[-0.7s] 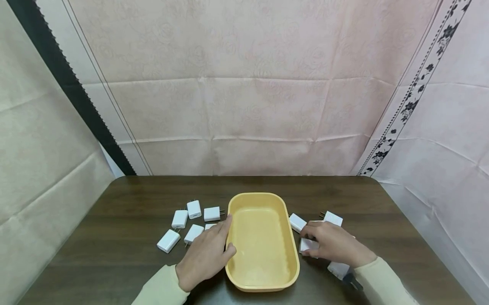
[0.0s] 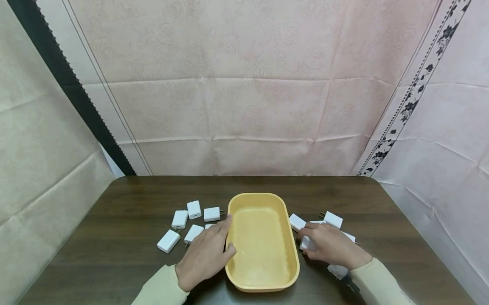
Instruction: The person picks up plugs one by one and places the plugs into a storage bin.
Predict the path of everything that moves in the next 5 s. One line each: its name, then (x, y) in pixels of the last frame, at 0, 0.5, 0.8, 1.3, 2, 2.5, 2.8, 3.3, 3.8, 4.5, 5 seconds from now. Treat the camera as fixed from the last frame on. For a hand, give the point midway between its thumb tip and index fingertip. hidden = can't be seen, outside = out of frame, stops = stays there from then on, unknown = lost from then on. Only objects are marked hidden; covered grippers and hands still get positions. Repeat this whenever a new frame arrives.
white charger plug: (307, 243) (310, 231) (309, 229) (303, 227) (286, 236) (280, 243) (275, 251) (273, 261) (274, 266) (275, 269) (276, 271)
right hand: (300, 245) (302, 234) (300, 229) (297, 226) (288, 241) (286, 251) (283, 257) (279, 267) (273, 270) (269, 273) (269, 276)

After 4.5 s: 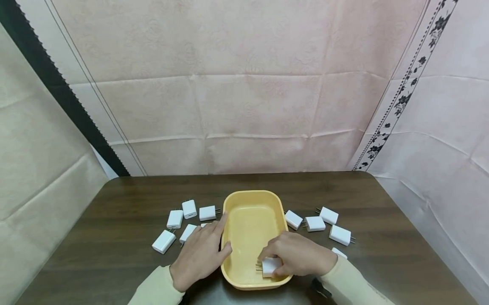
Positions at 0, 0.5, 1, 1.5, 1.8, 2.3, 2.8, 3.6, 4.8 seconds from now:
right hand: (265, 271) (265, 274) (264, 273) (264, 266) (264, 247) (276, 223) (284, 215) (288, 222) (288, 227)

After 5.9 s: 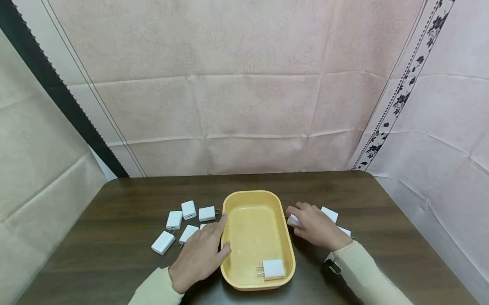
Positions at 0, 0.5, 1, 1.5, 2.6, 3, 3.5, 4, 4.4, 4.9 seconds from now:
white charger plug: (295, 221) (296, 213) (294, 210) (289, 211) (273, 230) (269, 239) (268, 246) (271, 250) stops
right hand: (289, 223) (290, 214) (288, 207) (281, 210) (264, 230) (263, 240) (262, 248) (264, 253) stops

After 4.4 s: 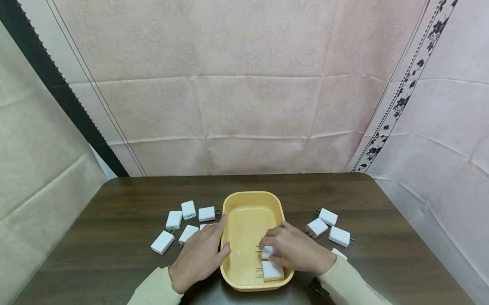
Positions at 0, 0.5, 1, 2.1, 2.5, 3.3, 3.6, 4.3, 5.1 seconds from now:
right hand: (263, 255) (263, 256) (263, 257) (262, 259) (263, 257) (275, 231) (279, 222) (290, 217) (301, 223)

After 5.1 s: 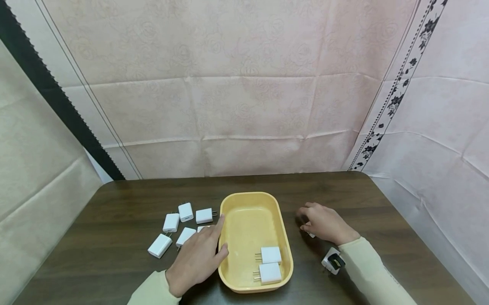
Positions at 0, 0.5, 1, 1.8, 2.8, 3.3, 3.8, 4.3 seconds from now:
white charger plug: (312, 233) (309, 228) (309, 229) (312, 229) (309, 228) (305, 222) (299, 218) (295, 214)
right hand: (299, 223) (298, 228) (300, 232) (309, 235) (306, 232) (300, 226) (294, 218) (288, 214)

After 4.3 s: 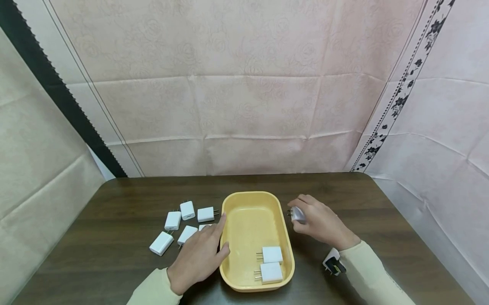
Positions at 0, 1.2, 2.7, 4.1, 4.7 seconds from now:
white charger plug: (298, 214) (284, 219) (267, 233) (267, 238) (266, 239)
right hand: (290, 214) (276, 221) (258, 237) (260, 240) (260, 242)

